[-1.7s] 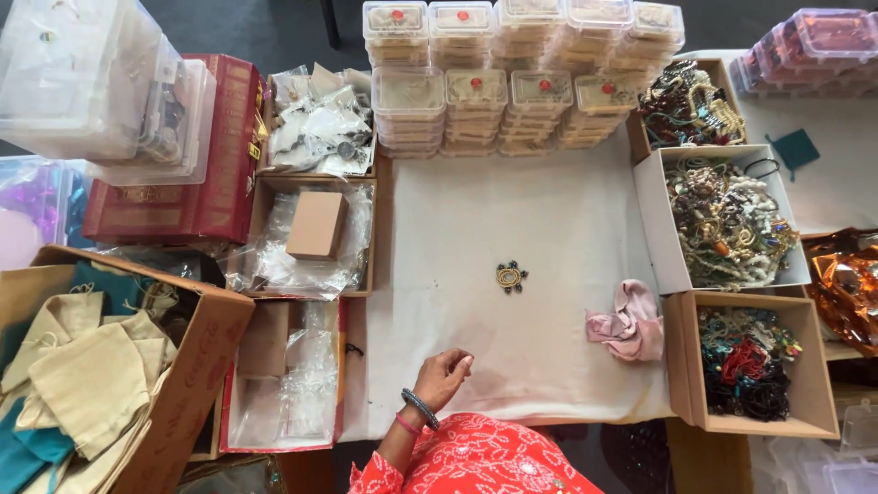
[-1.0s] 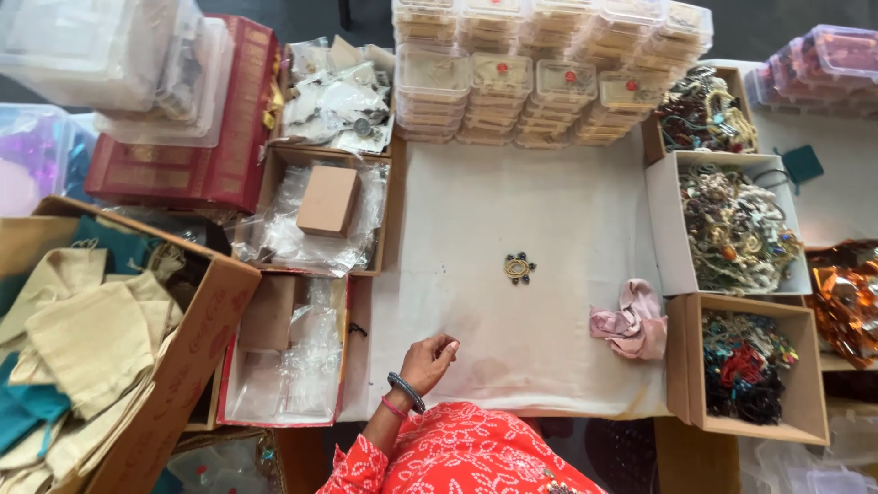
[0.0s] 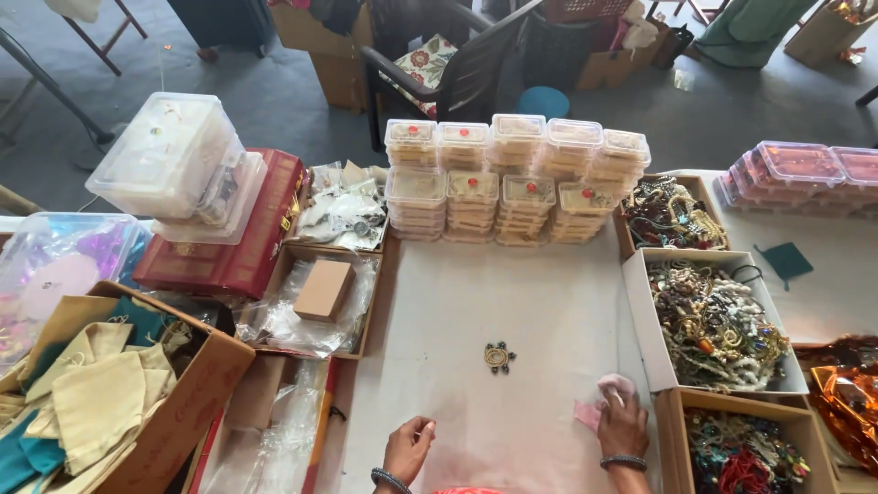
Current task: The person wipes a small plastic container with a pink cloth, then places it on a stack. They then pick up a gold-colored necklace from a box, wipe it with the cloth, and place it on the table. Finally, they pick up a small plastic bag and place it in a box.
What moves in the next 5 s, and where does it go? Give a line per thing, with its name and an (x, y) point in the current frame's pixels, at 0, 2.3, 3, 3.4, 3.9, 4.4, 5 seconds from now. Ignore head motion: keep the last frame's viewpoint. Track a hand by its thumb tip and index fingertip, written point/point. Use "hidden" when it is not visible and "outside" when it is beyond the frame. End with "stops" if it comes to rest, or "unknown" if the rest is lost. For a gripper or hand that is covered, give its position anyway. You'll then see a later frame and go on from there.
pink cloth: (606, 401) (600, 370) (585, 363) (590, 368) (589, 374) (601, 397) (601, 397)
small clear plastic bag: hidden hidden (271, 469) (265, 457) (322, 418) (434, 382) (458, 378)
left hand: (432, 425)/(433, 428) (567, 442)/(555, 388) (287, 473)/(279, 475) (253, 451)/(261, 451) (307, 416)/(313, 415) (420, 377)/(425, 379) (438, 377)/(442, 379)
right hand: (602, 407)/(605, 387) (586, 382)/(598, 365) (586, 384)/(592, 369) (587, 386)/(596, 370) (578, 385)/(591, 361) (482, 393)/(477, 391) (461, 401)/(459, 402)

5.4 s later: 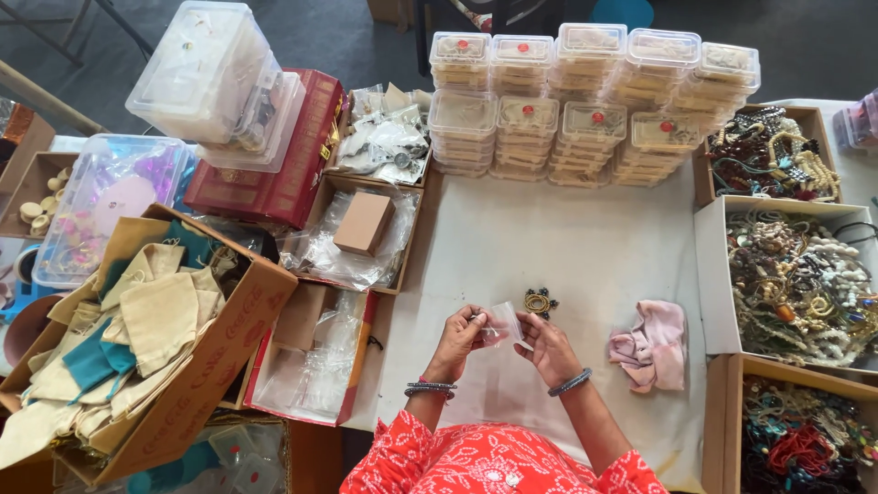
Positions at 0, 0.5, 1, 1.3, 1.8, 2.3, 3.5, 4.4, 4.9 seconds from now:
left hand: (482, 313)/(488, 318) (479, 306)/(475, 303) (510, 330)/(510, 323) (512, 330)/(510, 324) (516, 331)/(511, 327) (514, 331)/(512, 330) (511, 326)/(511, 328) (515, 330)/(514, 335) (512, 335)/(512, 341)
right hand: (534, 317)/(519, 316) (524, 324)/(521, 324) (520, 327)/(514, 324) (518, 328)/(514, 325) (522, 327)/(517, 330) (520, 329)/(516, 332) (511, 339)/(516, 325) (515, 339)/(516, 334) (516, 344)/(513, 334)

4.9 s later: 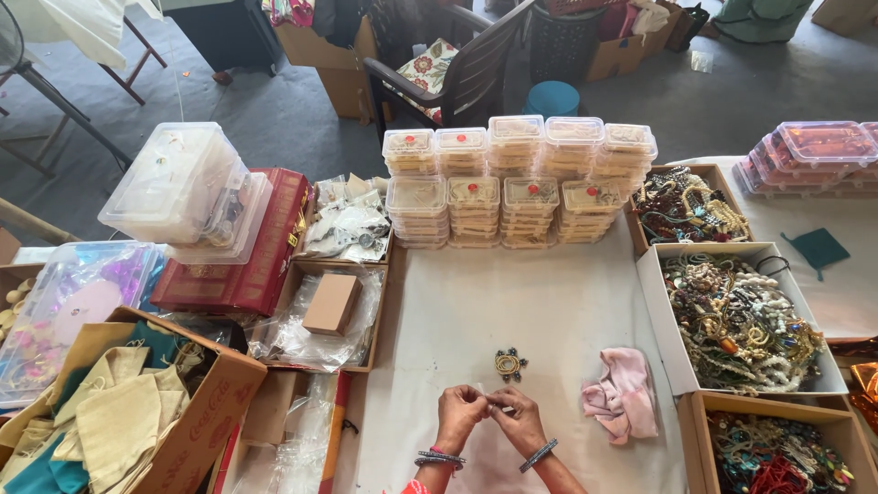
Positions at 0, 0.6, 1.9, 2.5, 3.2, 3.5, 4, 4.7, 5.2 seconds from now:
small clear plastic bag: (486, 397) (496, 390) (494, 403) (482, 401) (297, 427) hidden hidden hidden hidden
left hand: (484, 397)/(486, 404) (486, 395)/(481, 400) (497, 415)/(494, 385) (486, 413)/(475, 386) (302, 425)/(298, 420) (310, 422)/(309, 421) (301, 436)/(298, 427) (314, 445)/(302, 429) (316, 442)/(303, 428)
right hand: (489, 406)/(486, 397) (509, 387)/(505, 386) (488, 410)/(480, 403) (488, 415)/(482, 408) (429, 412)/(425, 383) (422, 417)/(417, 394) (323, 423)/(322, 404) (289, 349)/(282, 334) (310, 333)/(310, 328)

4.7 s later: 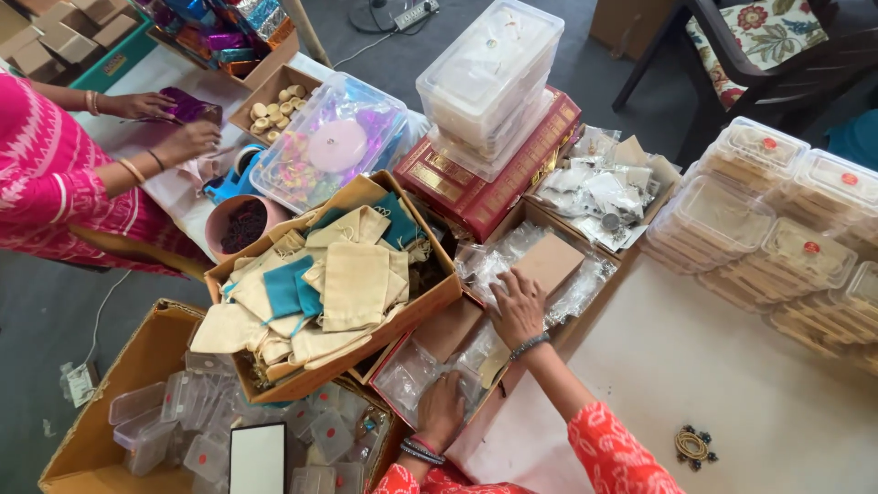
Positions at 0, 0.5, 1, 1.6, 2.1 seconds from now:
right hand: (492, 306)/(494, 288) (508, 297)/(510, 291) (508, 255)/(519, 228) (551, 235)/(549, 231) (527, 257)/(538, 230)

